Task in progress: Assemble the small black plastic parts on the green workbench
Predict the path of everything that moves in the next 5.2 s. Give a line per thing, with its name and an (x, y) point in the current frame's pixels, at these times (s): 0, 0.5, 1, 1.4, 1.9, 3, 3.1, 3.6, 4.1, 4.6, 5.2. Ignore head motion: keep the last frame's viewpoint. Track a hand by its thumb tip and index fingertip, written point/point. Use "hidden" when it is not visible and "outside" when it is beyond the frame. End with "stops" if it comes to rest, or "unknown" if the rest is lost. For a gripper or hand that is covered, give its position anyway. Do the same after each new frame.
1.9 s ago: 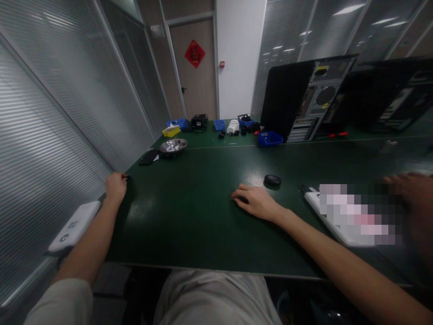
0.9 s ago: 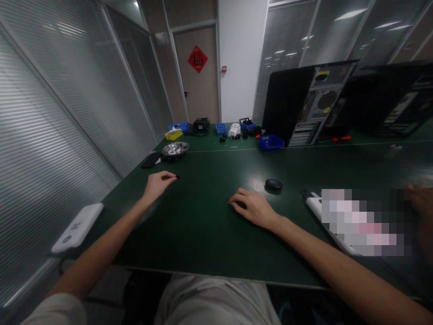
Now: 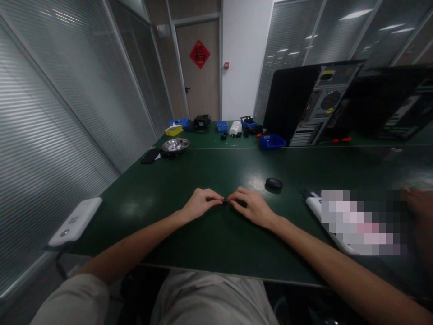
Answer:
small flat black plastic part: (224, 201) (225, 201) (225, 203) (226, 200) (220, 201) (223, 202) (223, 201) (161, 174) (134, 175) stops
left hand: (222, 203)/(225, 201) (222, 204)/(225, 201) (224, 206)/(226, 204) (223, 202)/(226, 198) (219, 202)/(223, 193) (220, 204)/(226, 204) (220, 203)/(228, 204) (160, 176)/(164, 171) (134, 176)/(134, 173) stops

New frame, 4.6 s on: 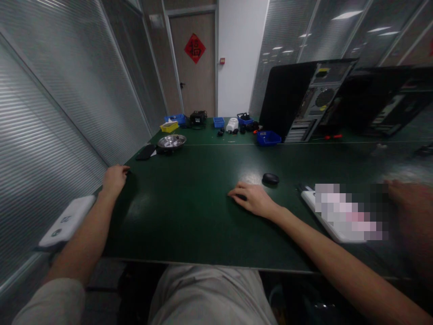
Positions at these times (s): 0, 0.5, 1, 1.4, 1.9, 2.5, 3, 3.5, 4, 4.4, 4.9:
small flat black plastic part: (129, 171) (127, 172) (128, 171) (128, 172) (128, 173) (147, 173) (221, 198) (223, 200) (224, 200) (223, 200) (221, 203)
left hand: (127, 173)/(130, 169) (128, 173)/(129, 171) (128, 172)/(129, 171) (129, 172)/(129, 171) (128, 174)/(129, 171) (151, 173)/(150, 170) (220, 197)/(223, 196) (221, 202)/(226, 199) (222, 203)/(227, 201) (221, 203)/(226, 196) (220, 205)/(224, 202)

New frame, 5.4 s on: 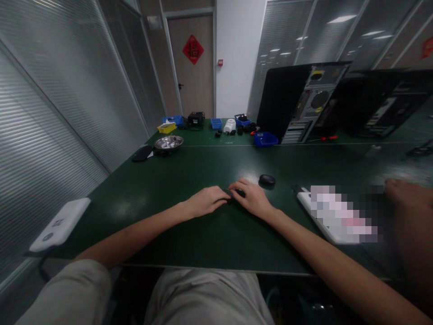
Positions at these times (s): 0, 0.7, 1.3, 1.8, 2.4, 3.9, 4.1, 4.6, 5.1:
small flat black plastic part: (227, 200) (130, 173) (127, 172) (126, 173) (126, 172) (220, 199) stops
left hand: (226, 202)/(232, 200) (129, 173)/(129, 171) (127, 173)/(129, 172) (127, 174)/(127, 173) (126, 173)/(123, 173) (218, 201)/(221, 198) stops
right hand: (233, 191)/(230, 190) (232, 193)/(229, 191) (232, 193)/(228, 191) (232, 194)/(228, 192) (232, 194)/(228, 193) (229, 200)/(226, 199) (228, 200)/(225, 199) (225, 202)/(222, 200) (226, 202)/(221, 199)

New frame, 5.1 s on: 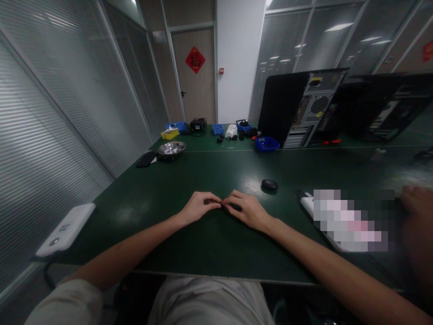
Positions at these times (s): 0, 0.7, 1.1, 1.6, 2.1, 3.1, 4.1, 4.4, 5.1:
small flat black plastic part: (222, 205) (223, 201) (223, 208) (224, 206) (218, 208) (149, 177) (130, 177) stops
left hand: (220, 206)/(223, 203) (220, 204)/(223, 199) (223, 211)/(224, 208) (222, 208)/(225, 205) (217, 211)/(219, 206) (150, 179)/(152, 176) (130, 178)/(130, 177) (128, 178)/(129, 177) (126, 178)/(125, 179)

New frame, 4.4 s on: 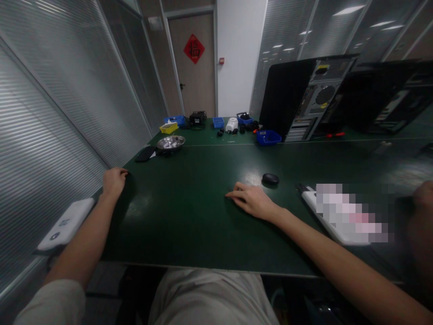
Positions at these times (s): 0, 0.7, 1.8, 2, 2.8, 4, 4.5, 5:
small flat black plastic part: (127, 173) (126, 174) (216, 192) (222, 197) (221, 197) (221, 200) (219, 200) (166, 175)
left hand: (127, 173)/(128, 172) (125, 173)/(124, 174) (209, 193)/(211, 191) (220, 200)/(221, 198) (218, 200)/(222, 197) (218, 203)/(224, 194) (219, 203)/(225, 199) (165, 177)/(168, 174)

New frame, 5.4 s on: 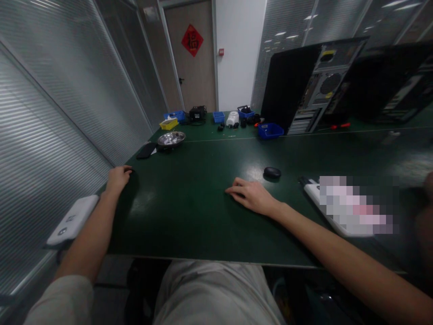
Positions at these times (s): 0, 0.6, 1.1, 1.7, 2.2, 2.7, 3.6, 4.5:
small flat black plastic part: (132, 171) (130, 170) (131, 171) (159, 167) (221, 196) stops
left hand: (131, 172)/(132, 169) (129, 171)/(130, 168) (129, 171)/(131, 171) (158, 168)/(158, 168) (218, 197)/(219, 193) (219, 197)/(221, 194) (220, 200)/(226, 195) (218, 198)/(228, 193)

